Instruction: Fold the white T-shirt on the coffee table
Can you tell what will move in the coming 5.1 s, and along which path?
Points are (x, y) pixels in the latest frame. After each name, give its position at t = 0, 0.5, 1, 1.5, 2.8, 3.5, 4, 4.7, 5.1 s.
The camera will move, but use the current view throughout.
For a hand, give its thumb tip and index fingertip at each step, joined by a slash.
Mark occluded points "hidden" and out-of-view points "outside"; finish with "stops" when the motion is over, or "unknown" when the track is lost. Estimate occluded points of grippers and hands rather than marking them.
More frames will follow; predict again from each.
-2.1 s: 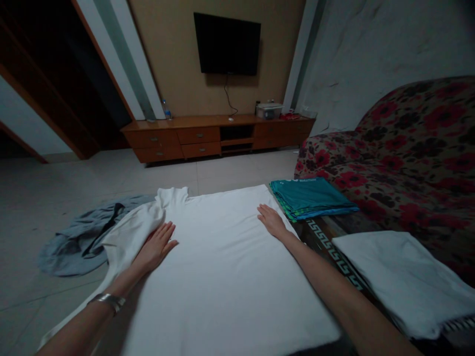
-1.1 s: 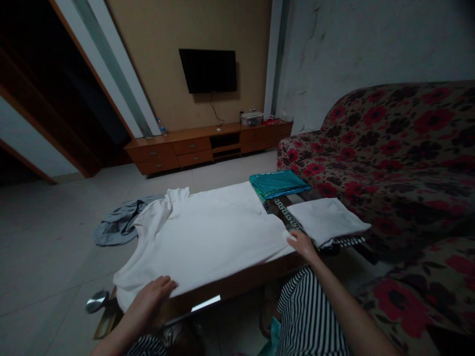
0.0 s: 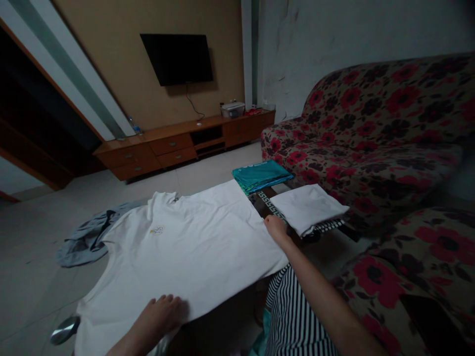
white T-shirt with small logo: (189, 254) (192, 249) (200, 247) (197, 245) (191, 245) (196, 236) (195, 238) (198, 241) (208, 240)
left hand: (175, 317)/(182, 306) (219, 272)/(220, 254) (192, 237)/(191, 229) (173, 229)/(171, 225) (155, 226)/(153, 222) (168, 200)/(163, 198) (184, 206)/(181, 201) (219, 196)/(222, 195) (246, 193)/(246, 193)
right hand: (267, 221)/(267, 223) (265, 215)/(267, 216) (251, 201)/(253, 201) (249, 194)/(250, 196) (227, 181)/(230, 179) (223, 178)/(222, 175) (218, 185)/(220, 181) (256, 209)/(254, 209) (257, 207)/(254, 206)

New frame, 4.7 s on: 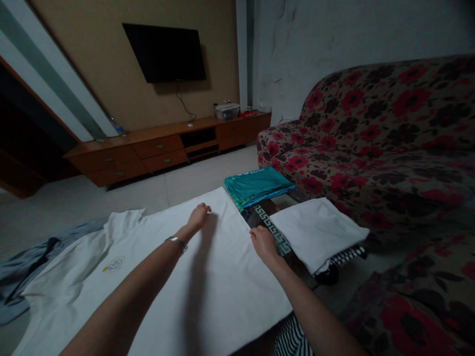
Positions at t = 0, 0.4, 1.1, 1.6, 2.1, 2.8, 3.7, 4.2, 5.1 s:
white T-shirt with small logo: (174, 282) (188, 281) (187, 280) (186, 281) (193, 282) (178, 262) (164, 323) outside outside
left hand: (206, 215)/(210, 213) (240, 211)/(241, 211) (237, 213)/(239, 215) unknown
right hand: (254, 234)/(250, 233) (254, 231)/(251, 229) (250, 229)/(246, 219) (245, 230)/(245, 216) (254, 226)/(252, 221) (248, 233)/(245, 229) (282, 282)/(279, 268) (285, 304)/(283, 290) outside

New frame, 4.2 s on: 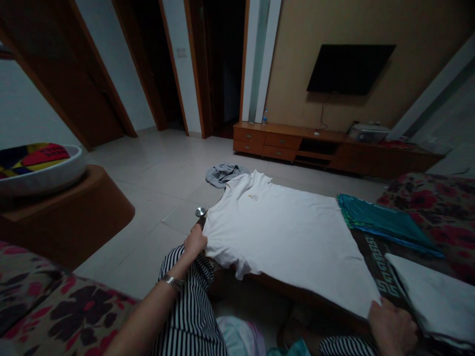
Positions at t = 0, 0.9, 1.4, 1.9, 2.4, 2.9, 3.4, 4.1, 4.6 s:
white T-shirt with small logo: (282, 233) (254, 225) (250, 226) (261, 222) (268, 232) (275, 229) (277, 224) (279, 233) (282, 236)
left hand: (202, 237)/(202, 229) (206, 212)/(206, 209) (205, 210)/(205, 211) (207, 228)/(202, 217) (202, 235)/(197, 228) (213, 240)/(210, 241) (211, 238)/(212, 241) (208, 266)/(203, 257) (214, 279)/(217, 267)
right hand: (378, 302)/(375, 297) (229, 184)/(227, 181) (224, 181)/(224, 180) (266, 237)/(265, 232) (361, 297)/(361, 290) (378, 309)/(383, 318) (381, 303)/(381, 299) (394, 329)/(386, 319) (395, 333)/(384, 323)

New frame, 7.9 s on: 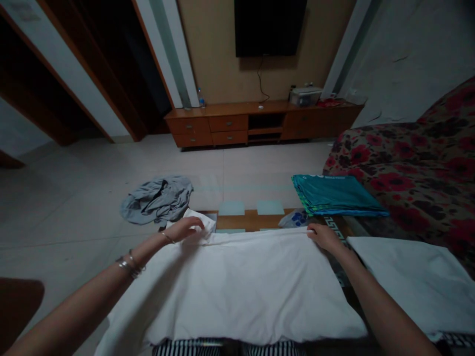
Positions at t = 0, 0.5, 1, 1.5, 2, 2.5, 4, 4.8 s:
white T-shirt with small logo: (234, 287) (234, 285) (236, 285) (238, 281) (235, 279) (230, 283) hidden outside
left hand: (197, 230)/(202, 231) (196, 219)/(195, 223) (207, 238)/(208, 239) (209, 236)/(211, 239) (207, 239)/(207, 242) (199, 241)/(196, 241) outside outside
right hand: (309, 233)/(308, 233) (311, 234)/(310, 235) (311, 234)/(310, 235) (314, 233)/(312, 233) (309, 230)/(305, 229) (332, 236)/(331, 239) unknown

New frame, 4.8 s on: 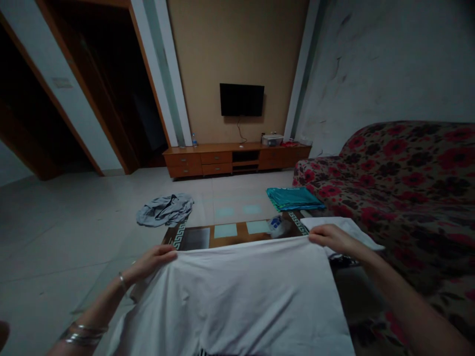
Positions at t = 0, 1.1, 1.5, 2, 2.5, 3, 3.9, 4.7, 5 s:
white T-shirt with small logo: (237, 297) (234, 235) (232, 234) (232, 234) (232, 234) (232, 234) (236, 237) (233, 240) (225, 239)
left hand: (179, 253)/(173, 262) (212, 211)/(207, 213) (232, 216)/(232, 211) (225, 219)/(223, 213) (217, 234)/(217, 228) (215, 236)/(215, 228) (177, 281)/(165, 268) (137, 278)/(143, 277) (152, 269)/(151, 262)
right hand: (307, 238)/(315, 246) (275, 205)/(276, 206) (246, 214)/(245, 209) (267, 211)/(268, 206) (294, 238)/(299, 237) (283, 233)/(288, 227) (248, 256)/(242, 253) (253, 256)/(246, 257) (245, 253)/(243, 254)

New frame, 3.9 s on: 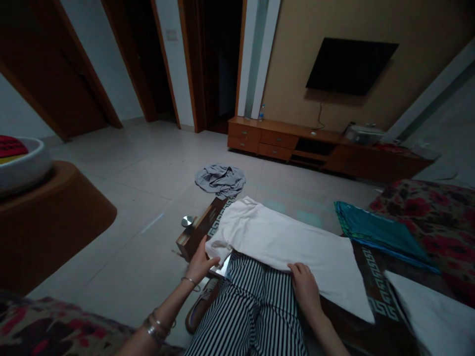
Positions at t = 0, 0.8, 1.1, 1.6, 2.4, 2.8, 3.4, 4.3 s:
white T-shirt with small logo: (286, 244) (279, 245) (273, 242) (262, 232) (262, 235) (269, 239) (263, 245) (247, 242)
left hand: (215, 258)/(207, 237) (184, 234)/(189, 235) (198, 234)/(197, 226) (195, 242)/(190, 228) (192, 229)/(190, 220) (203, 219)/(202, 220) (194, 232)/(199, 231) (193, 226)/(192, 228)
right hand: (294, 275)/(286, 266) (301, 280)/(291, 274) (292, 270)/(287, 268) (203, 222)/(201, 220) (206, 214)/(207, 212) (235, 203)/(234, 196) (279, 243)/(278, 247) (246, 180)/(243, 180)

